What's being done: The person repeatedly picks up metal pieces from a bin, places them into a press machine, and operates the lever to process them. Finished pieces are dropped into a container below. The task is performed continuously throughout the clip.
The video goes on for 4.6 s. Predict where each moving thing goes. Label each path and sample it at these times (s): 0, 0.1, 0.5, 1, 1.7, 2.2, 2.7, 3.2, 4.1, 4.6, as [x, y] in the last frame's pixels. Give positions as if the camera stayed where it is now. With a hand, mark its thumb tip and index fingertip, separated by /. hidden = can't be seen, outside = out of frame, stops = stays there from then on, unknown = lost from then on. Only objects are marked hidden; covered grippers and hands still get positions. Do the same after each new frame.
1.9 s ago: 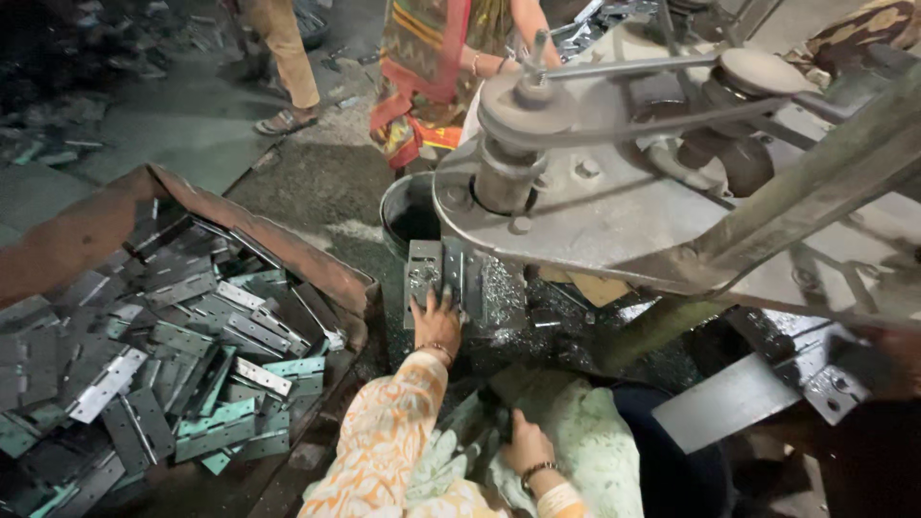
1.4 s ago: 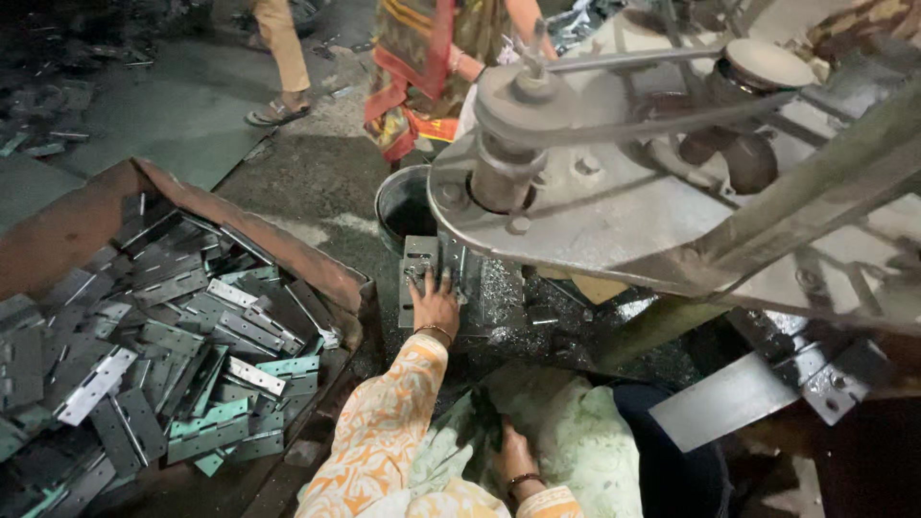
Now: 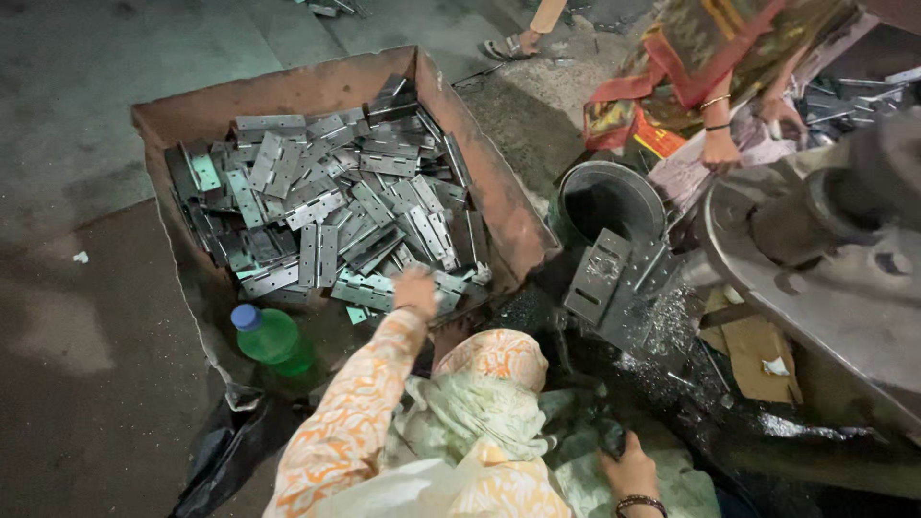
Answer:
black machine lever handle: [612, 436] [610, 431] [603, 425] [613, 429] [674, 459] [699, 467] [685, 447] [663, 445] [675, 444] [659, 449]
steel hinge: hidden hidden hidden [368, 270] [600, 291] [625, 305] [640, 304] [643, 299] [641, 288] [643, 284]
left hand: [433, 298]/[433, 279] [411, 308]/[408, 284] [367, 291]/[374, 284] [375, 288]/[381, 275] [583, 297]/[584, 272] [604, 350]/[601, 333] [607, 341]/[613, 322] [613, 336]/[613, 321] [617, 312]/[620, 301] [621, 309]/[630, 295]
right hand: [597, 447]/[626, 425] [598, 447]/[625, 426] [598, 445]/[628, 423] [600, 447]/[628, 420] [599, 453]/[621, 434] [598, 449]/[619, 432] [598, 454]/[616, 436] [585, 451]/[608, 432] [597, 457]/[616, 441] [587, 457]/[605, 442]

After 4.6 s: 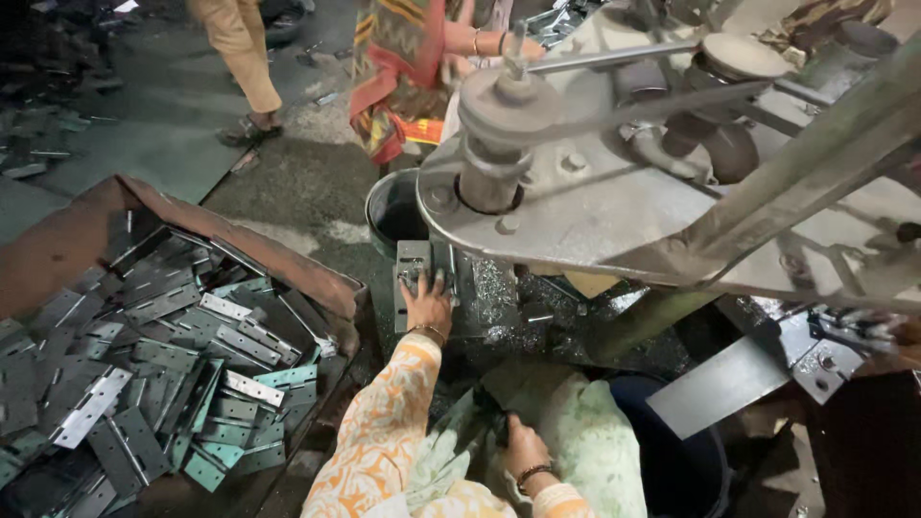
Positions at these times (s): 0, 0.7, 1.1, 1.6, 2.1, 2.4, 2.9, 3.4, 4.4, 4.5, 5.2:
black machine lever handle: [495, 420] [493, 415] [496, 415] [502, 421] [514, 428] [515, 439] [531, 458] [531, 458] [507, 421] [507, 413] [500, 412]
steel hinge: [452, 270] [456, 267] [447, 270] [460, 266] [458, 309] [460, 314] [485, 309] [462, 310] [460, 293] [458, 291] [454, 276]
left hand: [448, 302]/[450, 286] [451, 301]/[450, 291] [439, 289]/[442, 277] [451, 280]/[452, 267] [447, 369]/[450, 329] [448, 350]/[452, 332] [450, 313]/[445, 308] [459, 335]/[445, 312] [451, 330]/[451, 319] [452, 332]/[454, 314] [446, 317]/[446, 302]
right hand: [501, 442]/[508, 417] [493, 437]/[501, 414] [505, 437]/[512, 410] [502, 440]/[515, 408] [507, 436]/[515, 407] [507, 434]/[518, 402] [516, 326]/[520, 315] [483, 348]/[477, 333] [507, 441]/[515, 408] stops

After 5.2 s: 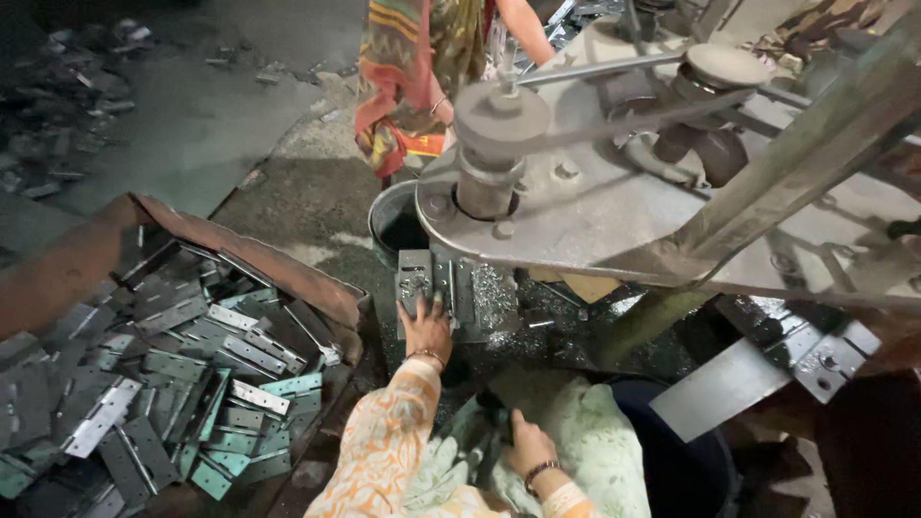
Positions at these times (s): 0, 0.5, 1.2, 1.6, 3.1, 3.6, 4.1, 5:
black machine lever handle: [498, 419] [490, 424] [479, 425] [483, 428] [491, 428] [510, 423] [504, 417] [494, 423]
steel hinge: [452, 286] [453, 277] [449, 273] [450, 266] [450, 266] [450, 266] hidden hidden
steel hinge: hidden hidden hidden hidden [288, 388] [457, 313] [453, 298] [451, 288]
left hand: [444, 326]/[445, 312] [446, 309]/[446, 298] [441, 293]/[440, 281] [421, 324]/[419, 306] [288, 396]/[283, 378] [462, 362]/[470, 345] [446, 346]/[449, 330] [451, 324]/[448, 311]
right hand: [504, 445]/[514, 412] [492, 451]/[504, 426] [488, 446]/[497, 425] [509, 435]/[517, 397] [502, 444]/[512, 413] [508, 442]/[516, 409] [507, 448]/[515, 413] [496, 451]/[505, 416]

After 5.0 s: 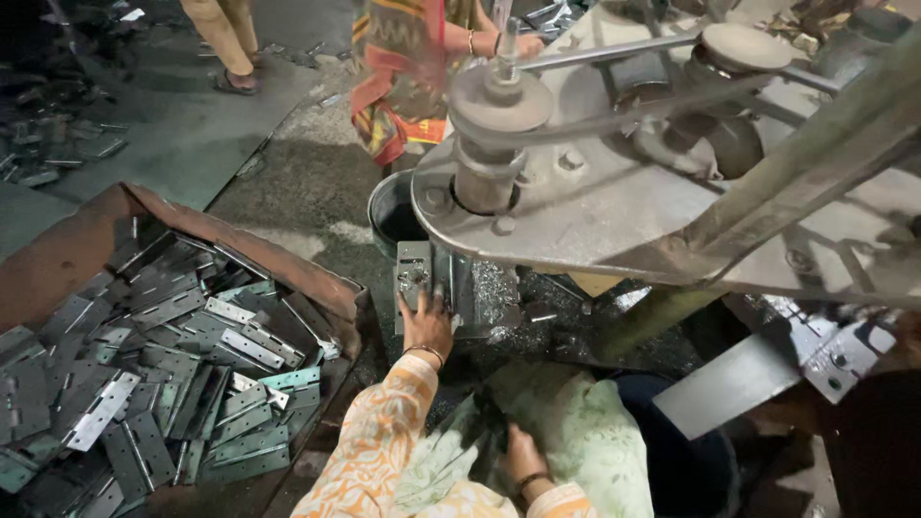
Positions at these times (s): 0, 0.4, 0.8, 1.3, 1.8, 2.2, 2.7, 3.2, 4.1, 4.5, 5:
black machine lever handle: [494, 422] [496, 418] [492, 419] [490, 416] [484, 422] [483, 423] [492, 431] [511, 447] [524, 476] [524, 476] [524, 421]
steel hinge: [452, 282] [452, 279] [455, 281] [450, 264] [449, 266] [449, 267] [456, 264] [458, 317] [496, 317] [450, 313] [457, 301]
left hand: [451, 319]/[448, 306] [445, 316]/[443, 306] [444, 307]/[446, 294] [444, 284]/[441, 278] [443, 285]/[444, 275] [442, 289]/[440, 279] [444, 294]/[445, 283] [451, 364]/[451, 346] [456, 318]/[454, 311] [459, 358]/[448, 322] [451, 341]/[446, 324]
right hand: [496, 447]/[505, 412] [503, 441]/[513, 416] [484, 441]/[498, 414] [506, 442]/[515, 414] [498, 447]/[506, 423] [497, 448]/[506, 420] [503, 446]/[512, 420] [506, 440]/[517, 411] [520, 339]/[527, 329] [471, 351]/[464, 332] [498, 433]/[507, 393]

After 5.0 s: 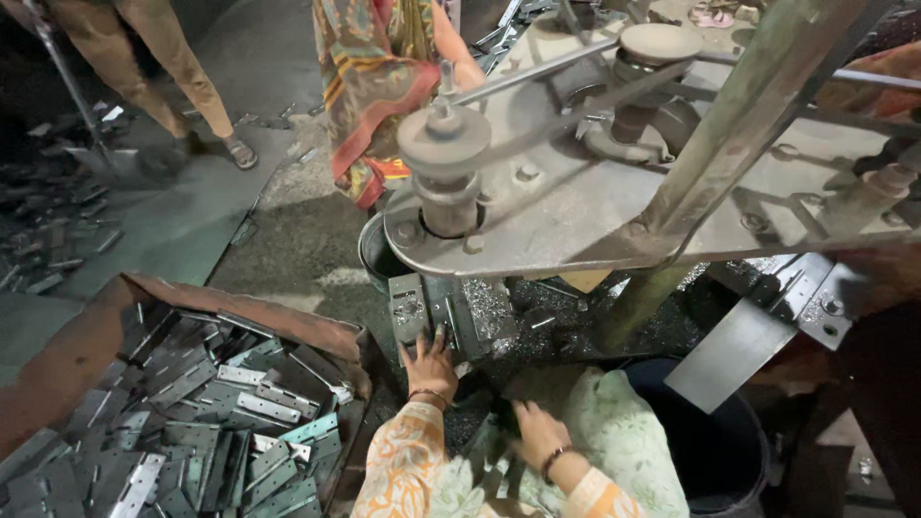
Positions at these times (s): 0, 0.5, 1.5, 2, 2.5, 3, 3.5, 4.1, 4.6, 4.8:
black machine lever handle: [505, 417] [521, 423] [529, 410] [522, 400] [529, 414] [509, 430] [459, 426] [449, 417] [478, 420] [495, 416]
steel hinge: [452, 321] [448, 316] [441, 309] [443, 298] [441, 297] stops
left hand: [454, 361]/[447, 345] [455, 365]/[445, 344] [447, 336]/[439, 327] [439, 322]/[436, 309] [437, 311]/[433, 293] [442, 333]/[438, 319] [303, 463]/[290, 447] [336, 466]/[301, 459] [317, 463]/[287, 443] [312, 457]/[287, 427]
right hand: [516, 441]/[517, 400] [519, 457]/[522, 421] [522, 450]/[523, 423] [525, 456]/[523, 425] [523, 457]/[528, 431] [532, 450]/[538, 424] [526, 451]/[532, 418] stops

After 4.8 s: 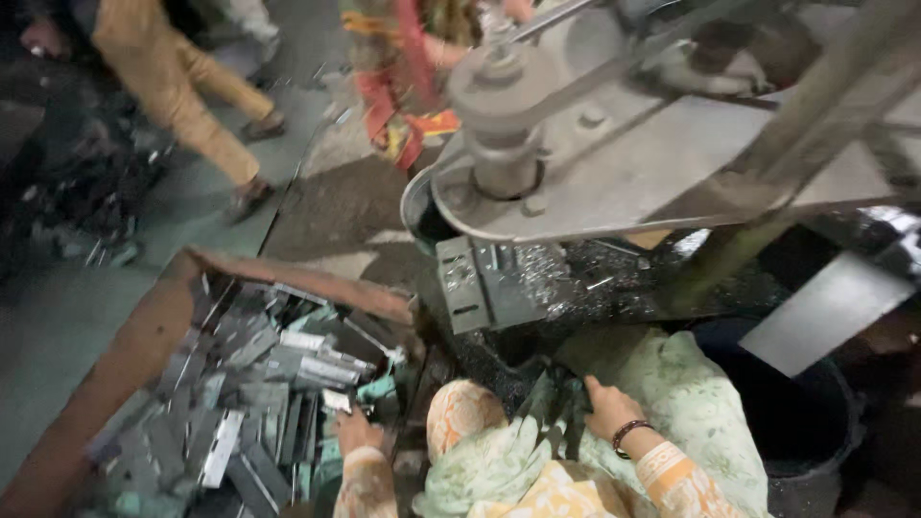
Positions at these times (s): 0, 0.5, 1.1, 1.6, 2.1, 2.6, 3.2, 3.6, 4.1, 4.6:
black machine lever handle: [574, 391] [567, 390] [565, 390] [560, 382] [561, 405] [555, 390] [558, 391] [564, 391] [563, 396] [571, 392]
steel hinge: [341, 404] [413, 361] [507, 305] [494, 294] [492, 295] [489, 293] [487, 278] [493, 277] [492, 276] [490, 267]
left hand: [377, 422]/[351, 395] [333, 391]/[312, 368] [516, 354]/[527, 337] [517, 353]/[501, 326] [499, 343]/[497, 326] [503, 339]/[499, 332] [496, 315]/[487, 310] [494, 303]/[489, 291] [487, 305]/[491, 285] [485, 278]/[482, 262]
right hand: [587, 417]/[589, 380] [585, 415]/[584, 381] [580, 419]/[580, 390] [579, 415]/[577, 381] [576, 439]/[579, 411] [578, 417]/[576, 389] [570, 427]/[574, 399] [584, 421]/[585, 393] [580, 429]/[585, 406] [587, 427]/[591, 400]

